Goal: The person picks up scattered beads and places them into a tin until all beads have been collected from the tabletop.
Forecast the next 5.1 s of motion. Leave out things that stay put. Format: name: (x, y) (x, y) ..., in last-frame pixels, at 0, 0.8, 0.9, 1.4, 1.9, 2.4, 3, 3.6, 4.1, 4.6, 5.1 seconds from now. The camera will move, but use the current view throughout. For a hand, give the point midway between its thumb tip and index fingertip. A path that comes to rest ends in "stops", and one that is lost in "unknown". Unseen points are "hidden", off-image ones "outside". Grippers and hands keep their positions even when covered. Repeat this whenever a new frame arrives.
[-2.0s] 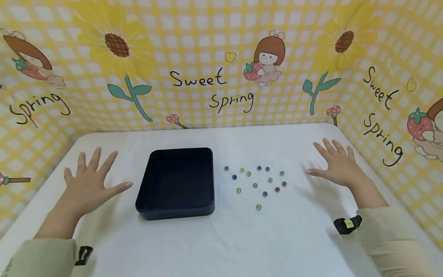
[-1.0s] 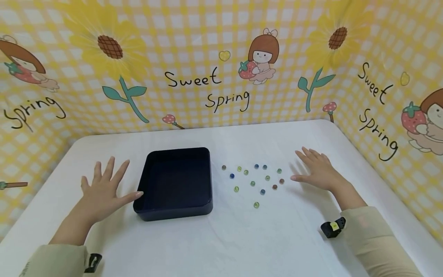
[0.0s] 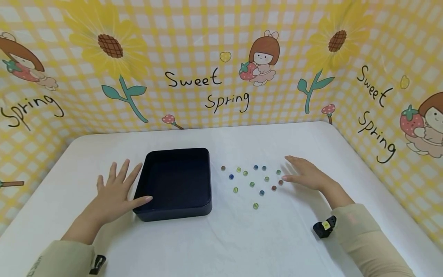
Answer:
green glass marble: (278, 172) (278, 172) (278, 172) (278, 172) (278, 172) (278, 172) (278, 171) (278, 170) (281, 168) (279, 165) (272, 162)
right hand: (276, 166) (271, 166) (270, 166) (269, 167) (269, 169) (270, 171) (270, 171) (270, 171) (272, 166) (270, 164) (263, 161)

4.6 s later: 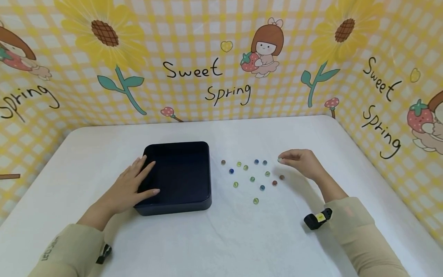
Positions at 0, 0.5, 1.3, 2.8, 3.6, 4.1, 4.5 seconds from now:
green glass marble: (280, 161) (273, 157) (253, 158) (204, 167) (186, 169) (180, 171) (178, 174)
right hand: (271, 159) (264, 156) (245, 158) (197, 167) (180, 168) (174, 171) (171, 174)

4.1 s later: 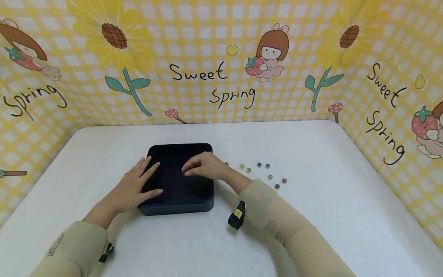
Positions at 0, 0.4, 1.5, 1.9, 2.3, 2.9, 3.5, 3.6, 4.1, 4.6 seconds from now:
green glass marble: (184, 172) (182, 175) (183, 185) (184, 186) stops
right hand: (178, 172) (175, 175) (176, 186) (177, 186) (176, 187) (177, 179) (186, 179) (188, 178) (201, 179) (217, 175)

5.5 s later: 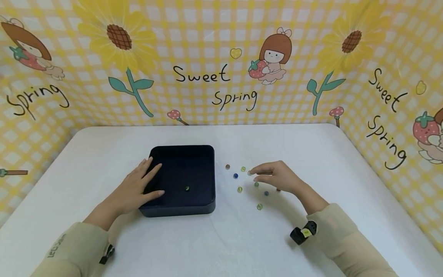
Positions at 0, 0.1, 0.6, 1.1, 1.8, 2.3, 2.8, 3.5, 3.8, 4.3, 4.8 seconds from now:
brown glass marble: (285, 183) (285, 183) (285, 183) (285, 183) (285, 183) (285, 183) (285, 183) (288, 178) (285, 175) (278, 173) (270, 173)
right hand: (244, 175) (247, 176) (261, 172) (270, 173) (275, 179) (277, 182) (277, 183) (279, 178) (276, 174) (269, 172) (262, 172)

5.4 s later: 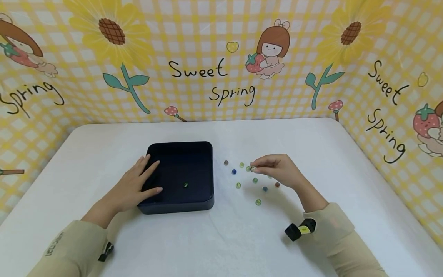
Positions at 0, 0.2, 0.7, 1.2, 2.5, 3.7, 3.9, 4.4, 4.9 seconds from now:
brown glass marble: (253, 168) (248, 169) (235, 169) (223, 172) (197, 172) (185, 174) (184, 175) (184, 178) (185, 179)
right hand: (245, 168) (240, 168) (229, 168) (216, 171) (190, 171) (177, 175) (178, 175) (178, 178) (179, 179)

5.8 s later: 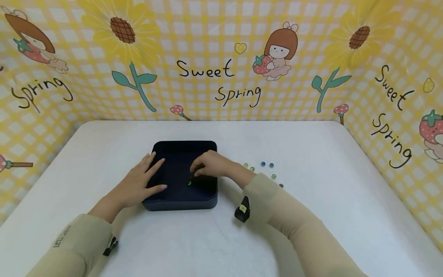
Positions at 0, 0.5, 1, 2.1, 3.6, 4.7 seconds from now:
light blue glass marble: (271, 165) (271, 165) (271, 165) (271, 165) (271, 167) (259, 161)
right hand: (185, 173) (203, 162) (232, 155) (264, 159) (263, 166) (249, 160)

